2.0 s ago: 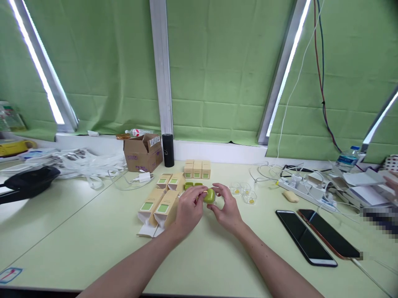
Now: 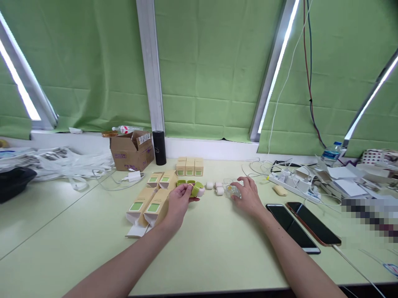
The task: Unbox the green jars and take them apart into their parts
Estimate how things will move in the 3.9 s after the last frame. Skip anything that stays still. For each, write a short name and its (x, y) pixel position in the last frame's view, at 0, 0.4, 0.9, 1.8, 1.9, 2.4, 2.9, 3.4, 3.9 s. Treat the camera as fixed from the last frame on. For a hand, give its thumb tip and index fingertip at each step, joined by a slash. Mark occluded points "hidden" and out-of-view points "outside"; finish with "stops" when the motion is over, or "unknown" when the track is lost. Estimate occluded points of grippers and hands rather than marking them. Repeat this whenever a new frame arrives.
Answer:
green jar lid: (196, 190) (196, 189) (196, 189) (196, 189) (196, 189) (194, 191) (199, 193) (211, 192) (204, 192)
small cream loop pin: hidden hidden hidden hidden hidden hidden hidden (199, 190) (206, 186)
left hand: (195, 184)/(195, 188) (195, 184)/(195, 188) (195, 183)/(195, 188) (195, 183)/(194, 187) (194, 183)/(194, 187) (195, 187)/(193, 190) (200, 194)/(197, 190) (200, 197)/(198, 185) (203, 202)/(204, 186)
right hand: (235, 195)/(231, 185) (234, 192)/(231, 184) (246, 194)/(244, 196) (245, 194)/(242, 195) (243, 191)/(240, 192) (202, 200)/(200, 184) (202, 199)/(204, 187) (204, 199)/(205, 186) (206, 196)/(209, 182)

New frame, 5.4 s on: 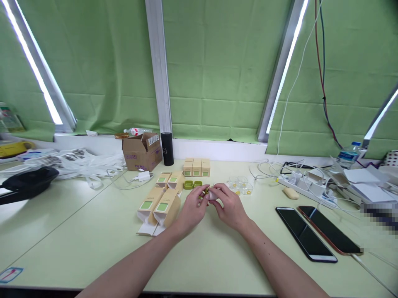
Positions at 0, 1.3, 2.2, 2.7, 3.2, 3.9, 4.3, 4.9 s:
white jar insert: (212, 195) (215, 192) (227, 180) (226, 182) (224, 183) (217, 191) (217, 192) (219, 194)
left hand: (210, 194)/(212, 187) (212, 196)/(211, 188) (208, 195)/(207, 184) (206, 192)/(203, 182) stops
right hand: (214, 199)/(207, 190) (214, 193)/(212, 189) (232, 178)/(225, 181) (228, 181)/(225, 173) (222, 187)/(225, 179) (223, 194)/(215, 193) (223, 196)/(216, 192) (221, 195)/(219, 183)

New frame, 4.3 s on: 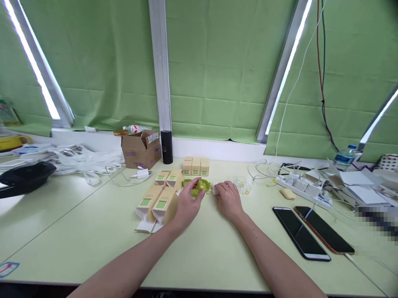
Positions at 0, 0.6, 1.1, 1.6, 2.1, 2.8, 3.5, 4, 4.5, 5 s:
green jar lid: (204, 185) (207, 184) (208, 186) (212, 191) (214, 192) (213, 192) (213, 192) (212, 193) (208, 193) (209, 195)
left hand: (203, 190)/(201, 179) (208, 191)/(202, 180) (206, 185)/(206, 190) (209, 190)/(212, 203) (209, 193)/(206, 190) (208, 193)/(207, 193) (211, 193)/(207, 193) (213, 197)/(210, 185) (208, 200)/(208, 188) (206, 201)/(210, 191)
right hand: (221, 195)/(214, 191) (220, 194)/(218, 182) (209, 201)/(212, 183) (212, 199)/(213, 186) (211, 198)/(214, 186) (210, 199)/(212, 187) (208, 199)/(211, 187) (216, 200)/(212, 180) (216, 197)/(210, 191) (216, 196)/(207, 196)

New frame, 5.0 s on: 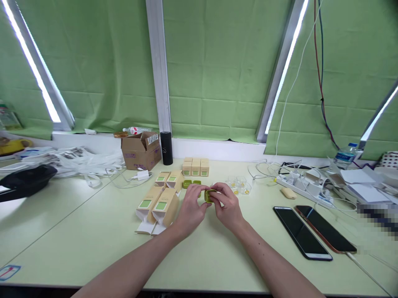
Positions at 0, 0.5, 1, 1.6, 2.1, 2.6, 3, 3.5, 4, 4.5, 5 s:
green jar lid: (209, 195) (209, 196) (210, 195) (210, 194) (210, 193) (206, 189) (197, 182) (192, 175) (188, 176) (186, 191) (187, 191)
small cream loop pin: hidden hidden hidden hidden (214, 195) (214, 188) (216, 187) (207, 190) (203, 191) (205, 192) (207, 191)
left hand: (206, 202)/(209, 191) (206, 202)/(211, 191) (205, 201)/(211, 190) (207, 200)/(211, 189) (208, 199)/(210, 188) (205, 196)/(206, 184) (201, 185)/(196, 178) (195, 179)/(194, 184) (185, 180)/(189, 184) (179, 194)/(182, 195) (179, 195)/(182, 196)
right hand: (216, 196)/(207, 196) (217, 196)/(208, 196) (217, 194)/(211, 197) (217, 194)/(212, 197) (218, 195)/(212, 198) (221, 194)/(215, 194) (224, 187)/(220, 189) (212, 189)/(208, 191) (206, 193)/(203, 195) (208, 200)/(206, 203) (201, 210)/(198, 208)

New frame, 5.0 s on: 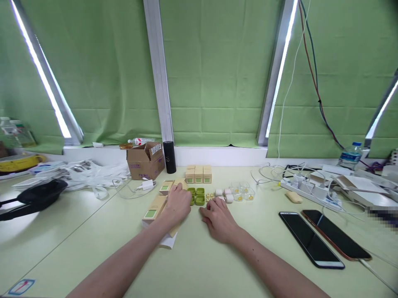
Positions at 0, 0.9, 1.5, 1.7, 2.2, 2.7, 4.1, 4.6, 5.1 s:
small tan carton with green label: (207, 176) (207, 176) (207, 176) (207, 176) (209, 177) (215, 177) (212, 198) stops
left hand: (184, 203)/(187, 204) (187, 199)/(187, 201) (199, 178)/(202, 174) (202, 178)/(204, 168) (205, 180)/(209, 175) (214, 175)/(208, 167) (214, 206)/(207, 192) (204, 203)/(213, 200) (204, 204)/(213, 198)
right hand: (206, 218)/(203, 216) (205, 219)/(205, 221) (205, 229)/(207, 233) (206, 224)/(211, 230) (228, 195)/(228, 203) (230, 194)/(232, 179) (226, 198)/(223, 188) (223, 206)/(221, 190) (222, 204)/(219, 188)

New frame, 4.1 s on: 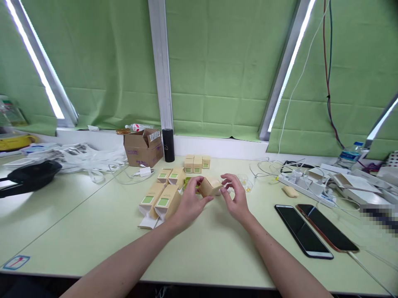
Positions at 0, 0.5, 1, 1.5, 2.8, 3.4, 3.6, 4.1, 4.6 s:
small tan carton with green label: (210, 187) (209, 186) (209, 187) (210, 190) (213, 190) (208, 187) (208, 189) (207, 186) (204, 176)
clear jar with green lid: hidden hidden hidden hidden hidden (209, 188) (210, 189) (216, 186) (225, 185)
left hand: (212, 196)/(205, 181) (202, 192)/(211, 189) (202, 193)/(211, 188) (202, 198)/(212, 190) (204, 199)/(213, 184) (200, 196)/(209, 177) (200, 196)/(210, 178) (195, 193)/(213, 179) (193, 186)/(200, 168)
right hand: (224, 188)/(222, 178) (221, 195)/(220, 180) (220, 194)/(218, 178) (218, 197)/(216, 179) (232, 186)/(223, 181) (222, 190)/(216, 186) (217, 190)/(214, 192) (220, 182)/(221, 186) (231, 178)/(233, 182)

